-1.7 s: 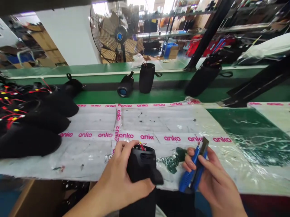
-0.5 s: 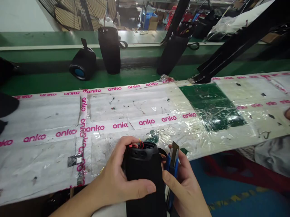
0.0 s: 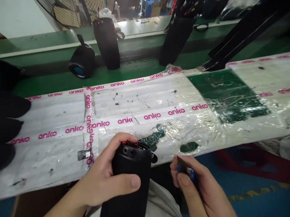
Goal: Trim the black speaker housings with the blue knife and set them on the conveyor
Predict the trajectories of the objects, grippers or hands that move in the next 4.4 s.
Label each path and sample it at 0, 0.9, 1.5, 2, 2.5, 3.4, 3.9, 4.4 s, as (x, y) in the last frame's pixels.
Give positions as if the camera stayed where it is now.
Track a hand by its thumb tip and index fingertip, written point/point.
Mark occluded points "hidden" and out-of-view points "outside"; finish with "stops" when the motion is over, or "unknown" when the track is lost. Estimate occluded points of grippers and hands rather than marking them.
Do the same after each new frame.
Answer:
blue utility knife: (187, 171) (153, 171) (153, 171) (157, 167) (169, 174) hidden hidden (159, 176)
black speaker housing: (129, 181) (131, 176) (135, 172) (140, 180) (142, 177) stops
left hand: (142, 180)/(137, 143) (146, 185)/(142, 149) (138, 177)/(145, 156) (143, 169)/(145, 156) (146, 173)/(140, 138) (144, 181)/(143, 166) stops
right hand: (173, 174)/(170, 154) (177, 175)/(152, 162) (168, 172)/(154, 162) (186, 187)/(171, 179) (146, 196)/(150, 160) unknown

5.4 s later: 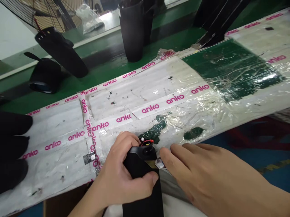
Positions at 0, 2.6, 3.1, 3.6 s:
blue utility knife: (159, 163) hidden (171, 123) (170, 159)
black speaker housing: (142, 181) (126, 18) stops
black speaker housing: (62, 52) (11, 48) outside (116, 180)
left hand: (146, 168)/(138, 157) (22, 41)/(12, 39) (87, 167)/(56, 151) (132, 146)/(124, 136)

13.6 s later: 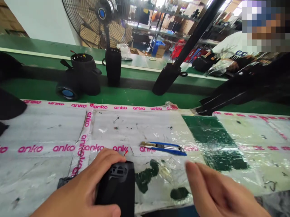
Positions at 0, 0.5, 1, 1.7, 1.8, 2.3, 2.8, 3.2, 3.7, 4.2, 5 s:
blue utility knife: (163, 148) (155, 144) (150, 192) (144, 195) (144, 194) (161, 199) (144, 192) (146, 190) (143, 188) (140, 190) (140, 188)
black speaker housing: (118, 190) (115, 198) (124, 198) (126, 194) (126, 195) (125, 208) (127, 207) (128, 201) (125, 205) (125, 201) (125, 200)
left hand: (116, 213)/(124, 162) (111, 211)/(123, 162) (118, 213)/(137, 167) (120, 210)/(140, 166) (122, 209)/(141, 166) (127, 202)/(138, 165) (126, 204)/(141, 165) (126, 204)/(140, 164) (125, 199)/(135, 162) (126, 201)/(136, 162) (124, 202)/(136, 162)
right hand: (172, 157)/(181, 167) (161, 148)/(154, 140) (158, 190)/(144, 180) (160, 197)/(144, 184) (163, 200)/(146, 185) (178, 212)/(160, 197) (162, 208)/(144, 184) (159, 204)/(144, 185) (157, 198)/(141, 183) (161, 201)/(142, 179) (162, 204)/(142, 180)

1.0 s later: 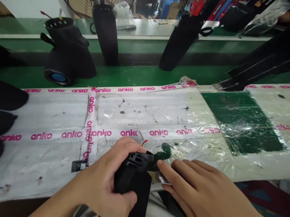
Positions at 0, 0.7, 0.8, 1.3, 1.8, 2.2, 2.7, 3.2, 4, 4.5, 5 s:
blue utility knife: (163, 178) (156, 178) (156, 177) (177, 185) (156, 176) (158, 174) (155, 173) (152, 174) (151, 172) (151, 175) (157, 170)
black speaker housing: (135, 184) (136, 180) (137, 180) (136, 193) (138, 193) (139, 187) (136, 190) (136, 187) (136, 186) (135, 185) (136, 181)
left hand: (129, 195)/(147, 153) (131, 193)/(151, 152) (133, 191)/(151, 152) (138, 185)/(148, 151) (137, 187)/(152, 151) (137, 187)/(150, 150) (136, 182)/(145, 147) (136, 184)/(146, 148) (135, 185)/(145, 147) stops
right hand: (172, 175)/(156, 165) (173, 179)/(155, 168) (177, 182)/(158, 169) (196, 198)/(175, 184) (176, 189)/(155, 168) (173, 186)/(156, 170) (170, 181)/(153, 167) (175, 184)/(153, 164) (176, 187)/(153, 165) (180, 191)/(155, 169) (174, 187)/(155, 172)

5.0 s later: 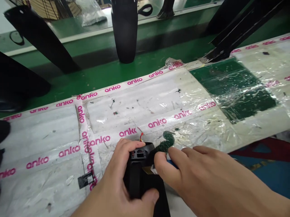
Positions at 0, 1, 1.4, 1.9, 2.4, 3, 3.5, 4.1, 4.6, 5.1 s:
blue utility knife: (163, 164) (174, 172) (185, 181) (195, 186) (189, 187) (176, 173) (178, 168) (185, 169) (184, 166) (186, 175)
black speaker housing: (145, 182) (145, 199) (155, 197) (163, 191) (167, 192) (167, 188) (164, 182) (160, 182) (161, 182) (164, 194)
left hand: (144, 185)/(146, 147) (133, 145)/(139, 154) (128, 140)/(144, 137) (163, 194)/(150, 146) (157, 187)/(156, 149) (160, 190)/(161, 149) (177, 196)/(155, 150) (180, 197)/(161, 153) (174, 188)/(158, 151) (174, 183)/(154, 150)
right hand: (184, 175)/(161, 166) (151, 190)/(152, 163) (167, 173)/(160, 152) (180, 169)/(169, 153) (197, 189)/(179, 174) (202, 180)/(177, 166) (196, 173)/(173, 160) (210, 172)/(184, 165) (209, 178)/(181, 164) (205, 176)/(186, 169)

